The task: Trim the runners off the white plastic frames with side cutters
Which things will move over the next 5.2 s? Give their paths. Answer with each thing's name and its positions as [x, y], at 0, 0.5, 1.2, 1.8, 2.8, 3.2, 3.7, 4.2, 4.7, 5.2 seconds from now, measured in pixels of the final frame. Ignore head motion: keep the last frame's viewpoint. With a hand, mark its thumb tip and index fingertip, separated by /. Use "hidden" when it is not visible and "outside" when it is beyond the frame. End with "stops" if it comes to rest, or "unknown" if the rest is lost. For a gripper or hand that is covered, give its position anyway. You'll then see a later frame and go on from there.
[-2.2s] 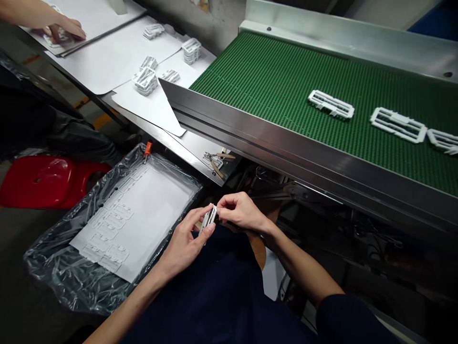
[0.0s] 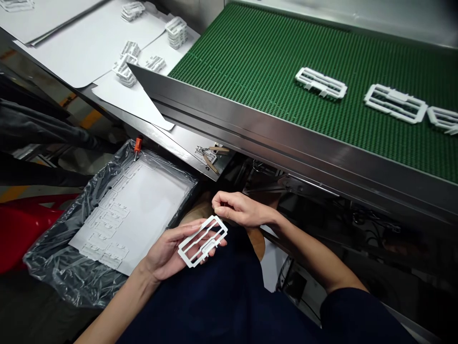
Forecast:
white plastic frame: [203, 241] [198, 236] [194, 233] [191, 218] [206, 210] [215, 210] [211, 211] [214, 214] stops
side cutters with tan handles: [210, 156] [210, 156] [210, 156] [210, 152] [232, 188] [238, 189] [242, 192] [251, 185] [252, 185] [246, 194]
left hand: [200, 227]/[218, 224] [195, 222]/[212, 218] [190, 220]/[207, 216] [189, 211]/[205, 203] [203, 207]/[217, 198] [200, 209]/[214, 211] [203, 218]/[202, 208] [203, 220]/[199, 211] [205, 219]/[200, 211] [197, 211]/[198, 213]
right hand: [217, 211]/[221, 214] [221, 197]/[219, 198] [208, 173]/[218, 153] [211, 168]/[215, 146] [223, 207]/[223, 191] [225, 210]/[230, 199] [231, 206]/[230, 200] [237, 198]/[237, 203] [236, 200]/[237, 202] [231, 211]/[235, 205]

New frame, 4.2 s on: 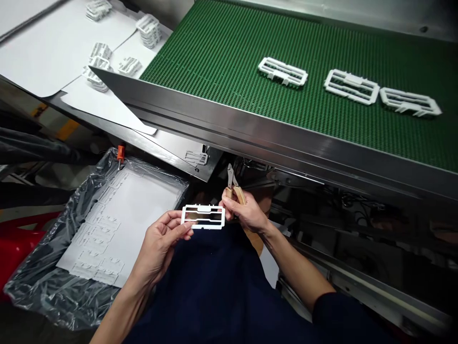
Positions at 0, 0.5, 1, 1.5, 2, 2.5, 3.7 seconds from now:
white plastic frame: [203, 217] [205, 216] [205, 218] [200, 228] [203, 255] [206, 261] hidden
side cutters with tan handles: [233, 185] [235, 185] [231, 194] [224, 208] [221, 241] [225, 248] [283, 208]
left hand: [193, 225]/[189, 216] [195, 223]/[190, 215] [186, 216]/[188, 218] [182, 221]/[183, 228] [200, 236]/[203, 242] [209, 238]/[211, 245] [234, 199]/[220, 211]
right hand: [225, 198]/[226, 203] [224, 200]/[226, 202] [221, 212]/[225, 205] [215, 222]/[218, 219] [226, 248]/[220, 235] [248, 249]/[235, 233] [268, 223]/[274, 221]

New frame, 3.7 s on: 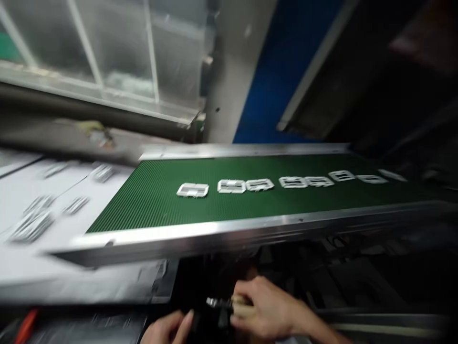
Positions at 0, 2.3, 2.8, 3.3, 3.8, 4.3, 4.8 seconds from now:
side cutters with tan handles: [230, 305] [274, 286] outside outside outside outside outside
white plastic frame: [192, 190] [214, 309] outside outside outside outside outside
left hand: [199, 315]/outside [218, 279]/[222, 291] outside outside outside outside outside
right hand: [236, 326]/[241, 318] [260, 317]/[261, 300] outside outside outside outside outside

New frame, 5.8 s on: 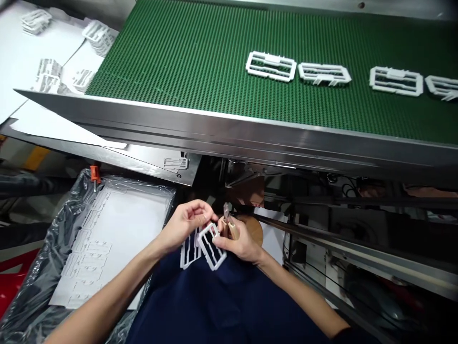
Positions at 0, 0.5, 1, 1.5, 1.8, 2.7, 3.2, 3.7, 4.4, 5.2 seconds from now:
white plastic frame: [190, 249] [193, 251] [196, 246] [204, 238] [204, 240] [202, 237] [198, 226] [198, 227] [199, 229] [206, 224]
side cutters with tan handles: [228, 222] [240, 211] [239, 218] [249, 228] [250, 230] [252, 218] [241, 203] [241, 201] [245, 205] [242, 190]
white plastic frame: [212, 246] [219, 229] [206, 240] [216, 252] [217, 254] [215, 251] [218, 221] [218, 220] [223, 216] [213, 215]
left hand: [213, 215]/[211, 214] [199, 220]/[208, 214] [210, 214]/[219, 219] [225, 235]/[233, 230] [227, 238]/[234, 231] [225, 233]/[230, 227] [205, 192]/[222, 200] [209, 199]/[220, 199] [213, 200]/[219, 196] [210, 193]/[223, 195]
right hand: [214, 242]/[221, 233] [224, 224]/[233, 221] [228, 226]/[232, 222] [261, 232]/[252, 223] [263, 235]/[257, 226] [252, 228]/[260, 230] [225, 221]/[235, 218] [227, 218]/[234, 215] [230, 214]/[234, 212] [227, 203]/[230, 203]

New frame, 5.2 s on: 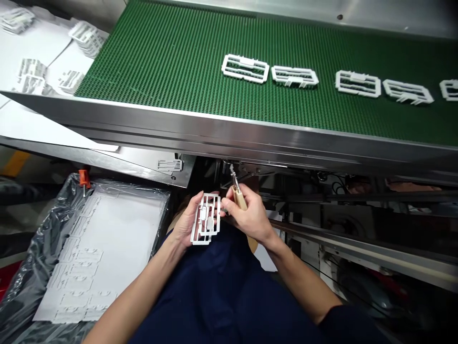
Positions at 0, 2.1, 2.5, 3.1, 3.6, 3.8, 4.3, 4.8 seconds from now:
white plastic frame: [203, 225] hidden outside [196, 238] [194, 234] [192, 238] [195, 225] [189, 227]
side cutters with tan handles: [237, 189] hidden hidden [258, 193] [254, 194] [262, 195] [261, 199] [260, 202]
white plastic frame: [210, 215] hidden outside [198, 235] [196, 232] [194, 236] [196, 225] [191, 226]
white plastic frame: [245, 69] [261, 40] hidden [226, 217] [224, 214] [228, 205] [226, 204] [224, 205]
left hand: [205, 194]/[219, 195] [245, 61]/[241, 60] outside [219, 220]/[212, 223] [214, 212]/[214, 214] [212, 216]/[213, 217] [214, 217]/[210, 225] [204, 214]/[204, 217]

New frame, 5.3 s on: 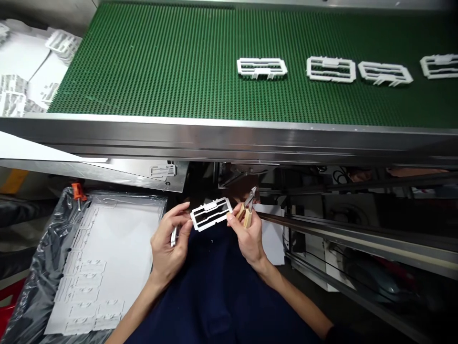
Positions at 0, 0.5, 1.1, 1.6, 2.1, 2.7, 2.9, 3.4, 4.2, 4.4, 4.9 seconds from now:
white plastic frame: [174, 237] [165, 236] [167, 242] [179, 238] [183, 237] [184, 238] [184, 236] [184, 226] [179, 230] [179, 230] [177, 234]
side cutters with tan handles: [248, 207] [239, 218] [218, 246] [222, 240] [226, 237] [225, 237] [229, 227] [227, 218] [223, 224] stops
white plastic frame: [175, 236] [167, 235] [169, 241] [180, 237] [185, 236] [186, 237] [185, 235] [186, 225] [181, 230] [180, 229] [179, 233]
white plastic frame: [211, 214] [205, 220] [194, 258] [198, 258] [200, 258] [201, 260] [200, 256] [209, 239] [208, 235] [207, 236] [208, 241]
left hand: [191, 223]/[191, 226] [186, 226]/[184, 230] [188, 240]/[184, 249] [197, 238]/[191, 247] [201, 237]/[194, 246] [202, 238]/[196, 247] [202, 235]/[196, 243] [201, 224]/[206, 218] [198, 227]/[203, 233] stops
right hand: [230, 214]/[235, 213] [223, 226]/[229, 223] [221, 253]/[218, 249] [237, 242]/[229, 235] [242, 238]/[239, 232] [249, 231]/[241, 233] [240, 231]/[239, 230] [209, 236]/[219, 229] [210, 231]/[220, 228] [210, 232]/[219, 229] [209, 235]/[219, 231]

